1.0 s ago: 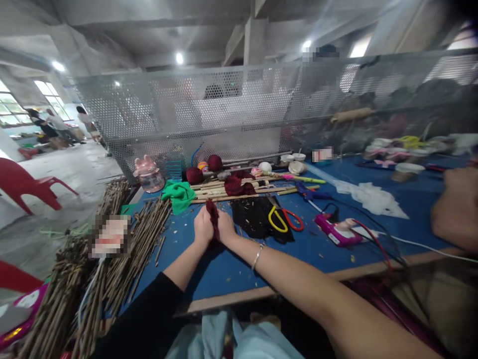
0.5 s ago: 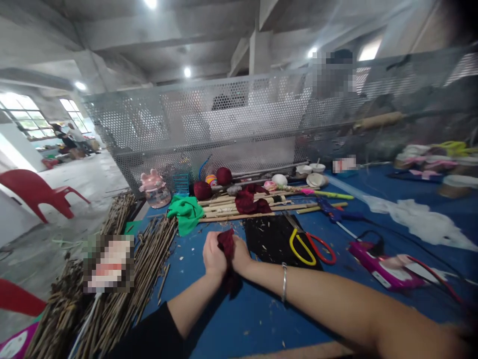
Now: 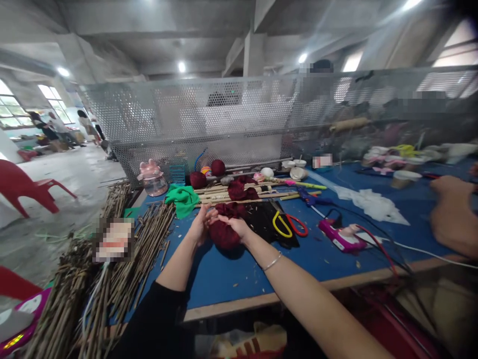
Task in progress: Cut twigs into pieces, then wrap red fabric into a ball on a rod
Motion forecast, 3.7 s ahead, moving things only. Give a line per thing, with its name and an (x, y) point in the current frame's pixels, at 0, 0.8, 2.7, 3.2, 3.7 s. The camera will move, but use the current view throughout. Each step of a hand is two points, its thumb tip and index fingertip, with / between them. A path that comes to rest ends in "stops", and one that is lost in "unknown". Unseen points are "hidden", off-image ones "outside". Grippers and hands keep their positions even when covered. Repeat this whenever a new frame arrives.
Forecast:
ball wrapped in dark red fabric: (225, 231) (225, 232) (206, 215) (209, 204) (219, 238)
left hand: (203, 204)/(213, 205) (224, 218)/(227, 217) unknown
right hand: (218, 216)/(215, 217) (229, 201)/(216, 207) (195, 220)/(201, 206) (203, 208)/(212, 201) (203, 204)/(209, 206)

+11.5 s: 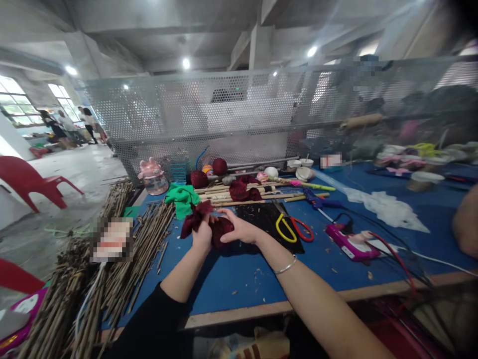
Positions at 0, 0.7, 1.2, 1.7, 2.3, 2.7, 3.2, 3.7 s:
ball wrapped in dark red fabric: (219, 229) (215, 222) (204, 231) (218, 226) (222, 227) (212, 240) (221, 221) (212, 231)
right hand: (222, 240)/(217, 212) (212, 236)/(211, 205) (194, 234)/(201, 226) (203, 201)/(205, 206) (205, 199)/(207, 206) (204, 241)/(207, 224) (223, 194)/(219, 204) (208, 249)/(211, 224)

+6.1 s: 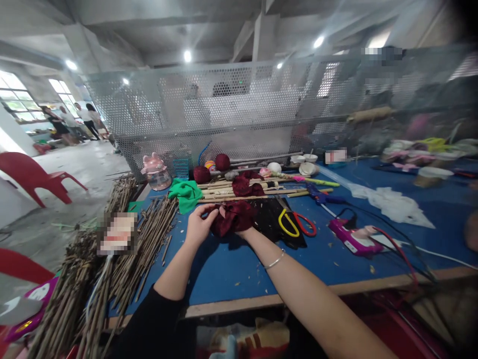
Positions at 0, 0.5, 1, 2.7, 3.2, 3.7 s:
ball wrapped in dark red fabric: (230, 219) (226, 224) (225, 223) (235, 238) (232, 241) (229, 245)
left hand: (216, 210)/(215, 207) (208, 208)/(211, 207) (207, 205)/(209, 198) (235, 217)/(236, 226) (205, 192)/(213, 193) (233, 247)/(238, 235)
right hand: (218, 208)/(214, 207) (208, 227)/(204, 217) (219, 206)/(215, 207) (217, 219)/(212, 227) unknown

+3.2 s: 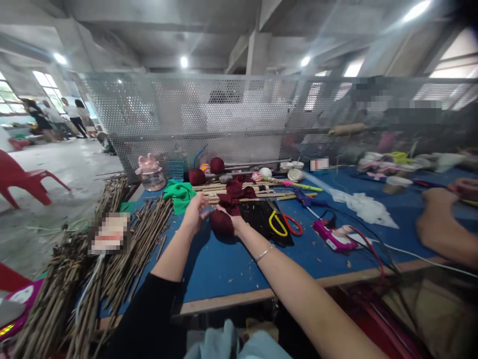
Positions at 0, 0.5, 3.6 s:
ball wrapped in dark red fabric: (227, 240) (225, 243) (214, 221)
left hand: (202, 193)/(209, 194) (229, 244)/(233, 234) (220, 228)/(223, 229)

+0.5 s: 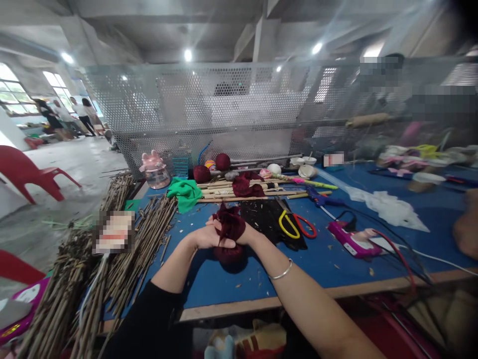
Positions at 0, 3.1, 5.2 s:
ball wrapped in dark red fabric: (230, 245) (218, 221) (240, 222)
left hand: (235, 248)/(239, 235) (225, 228)/(228, 229) (238, 220)/(235, 213)
right hand: (215, 224)/(210, 222) (226, 222)/(223, 220) unknown

